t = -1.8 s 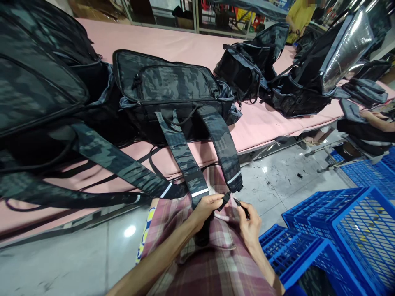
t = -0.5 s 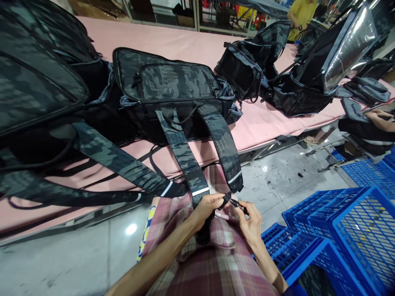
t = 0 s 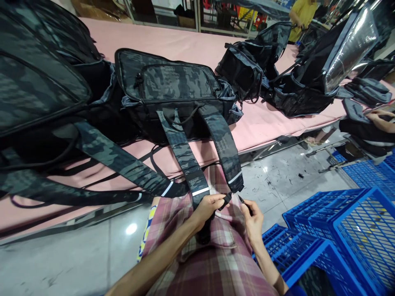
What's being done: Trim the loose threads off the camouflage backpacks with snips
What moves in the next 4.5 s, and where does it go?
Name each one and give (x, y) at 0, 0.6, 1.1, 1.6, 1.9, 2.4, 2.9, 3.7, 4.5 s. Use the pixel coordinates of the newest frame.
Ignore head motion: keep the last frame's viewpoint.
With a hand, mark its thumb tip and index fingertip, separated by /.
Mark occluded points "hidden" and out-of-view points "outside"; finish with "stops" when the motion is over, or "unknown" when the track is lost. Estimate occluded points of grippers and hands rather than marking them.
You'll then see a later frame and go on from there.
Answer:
black thread snips: (245, 205) (240, 207) (250, 185) (238, 188) (239, 188) (234, 190) (235, 194) (234, 193) (238, 196)
left hand: (227, 201)/(231, 203) (225, 205)/(230, 208) (226, 203)/(224, 208) (222, 206)/(217, 204) (227, 193)/(223, 201) (222, 180)/(210, 189) (223, 183)/(213, 192) unknown
right hand: (242, 205)/(239, 202) (235, 205)/(233, 204) (242, 189)/(242, 188) (231, 190)/(229, 188) (230, 192)/(231, 195) (238, 192)/(235, 186) (235, 196)/(232, 192) (236, 196)/(234, 190) (240, 199)/(236, 195)

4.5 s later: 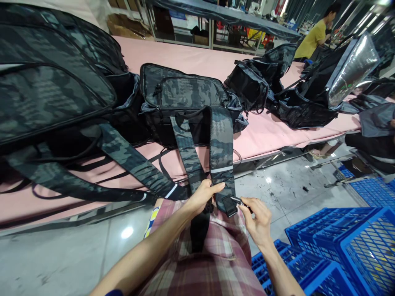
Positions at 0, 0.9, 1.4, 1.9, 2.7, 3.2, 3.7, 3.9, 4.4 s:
black thread snips: (241, 203) (259, 196) (234, 204) (247, 206) (244, 211) (230, 218) (252, 207) (235, 207) (255, 159)
left hand: (229, 184)/(224, 191) (219, 189)/(215, 189) (218, 188)/(212, 190) (216, 188)/(211, 186) (219, 187)/(216, 188) (221, 206)/(217, 199) (222, 195)/(219, 196) (222, 200)/(218, 204) (177, 140)/(173, 134)
right hand: (242, 205)/(239, 202) (250, 196)/(248, 204) (222, 213)/(227, 218) (239, 207)/(235, 201) (232, 210)/(228, 199) (226, 214)/(222, 206) (245, 204)/(244, 199) (232, 203)/(230, 204) (248, 155)/(245, 156)

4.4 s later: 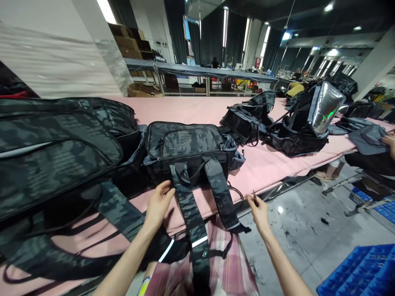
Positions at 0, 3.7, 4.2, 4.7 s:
black thread snips: (256, 200) (235, 178) (239, 181) (234, 192)
camouflage backpack with gray lining: (188, 156) (205, 237) (205, 245) (193, 252)
left hand: (174, 190)/(171, 183) (166, 182)/(162, 186) (182, 198)/(185, 195) (187, 186)/(186, 186)
right hand: (248, 197)/(245, 196) (233, 183)/(229, 177) (233, 183)/(230, 181) (231, 195)/(233, 199)

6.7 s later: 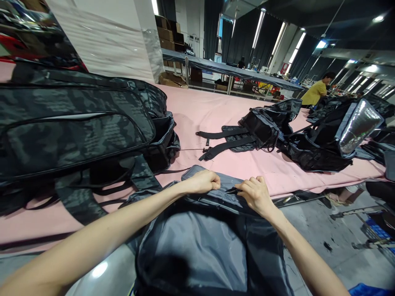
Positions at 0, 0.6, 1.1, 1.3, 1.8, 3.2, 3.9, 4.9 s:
black thread snips: (233, 190) (237, 189) (239, 193) (240, 192) (240, 193) (239, 192) (250, 197) (248, 198)
camouflage backpack with gray lining: (207, 243) (207, 243) (206, 244) (206, 244) (207, 244) (208, 244) (208, 244) (216, 245)
left hand: (217, 187)/(215, 190) (216, 187)/(214, 190) (217, 187)/(214, 190) (217, 187)/(215, 190) (217, 187)/(215, 191) (217, 187)/(215, 190) (220, 187)/(219, 191) (240, 198)/(238, 199)
right hand: (239, 190)/(236, 188) (238, 191)/(237, 188) (245, 193)/(242, 191) (244, 193)/(242, 190) (245, 192)/(241, 190) (243, 193)/(242, 190) (252, 198)/(249, 193) (252, 201)/(249, 195)

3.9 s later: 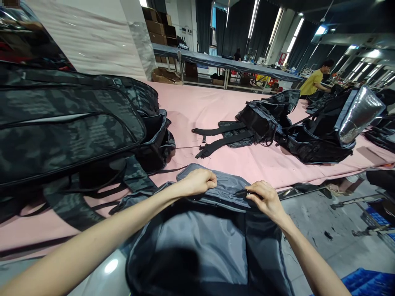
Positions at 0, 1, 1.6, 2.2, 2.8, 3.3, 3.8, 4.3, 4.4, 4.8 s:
black thread snips: (245, 192) (243, 194) (244, 197) (232, 194) (230, 194) (236, 197) (240, 191) (232, 193) (232, 192) (236, 192)
camouflage backpack with gray lining: (202, 243) (211, 243) (209, 246) (211, 245) (211, 243) (203, 242) (207, 244) (212, 242) stops
left hand: (214, 185)/(213, 188) (234, 195)/(233, 195) (219, 197)/(218, 196) (216, 190)/(214, 194) (216, 190)/(214, 193) (202, 184)/(200, 188) (219, 194)/(215, 196) (220, 197)/(218, 202) (220, 198)/(218, 202) (225, 204)/(227, 198)
right hand: (247, 194)/(244, 189) (247, 196)/(244, 191) (249, 201)/(245, 195) (238, 196)/(235, 191) (236, 195)/(234, 192) (234, 198)/(233, 193) (233, 194)/(236, 195) (241, 194)/(235, 192) (240, 193)/(233, 191) (242, 191)/(238, 190)

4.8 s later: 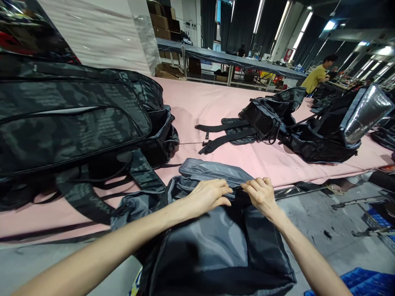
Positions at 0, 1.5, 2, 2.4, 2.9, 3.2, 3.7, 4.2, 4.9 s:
black thread snips: (239, 188) (240, 187) (237, 184) (250, 188) (249, 189) (249, 191) (246, 191) (238, 208) (239, 211)
camouflage backpack with gray lining: (216, 234) (215, 233) (216, 232) (215, 231) (215, 232) (215, 233) (215, 232) (207, 234) (208, 236)
left hand: (229, 199)/(230, 194) (223, 183)/(224, 187) (224, 183)/(224, 188) (226, 183)/(225, 186) (229, 189)/(228, 193) (231, 191)/(228, 194) (233, 193)/(232, 191) (227, 198)/(224, 198) (229, 194)/(229, 195)
right hand: (245, 187)/(242, 186) (243, 186)/(241, 185) (236, 183)/(234, 182) (244, 192)/(244, 187) (243, 192)/(245, 193) (250, 193)/(250, 188) (249, 191)/(249, 188) (248, 200)/(241, 201) (246, 201)/(241, 204)

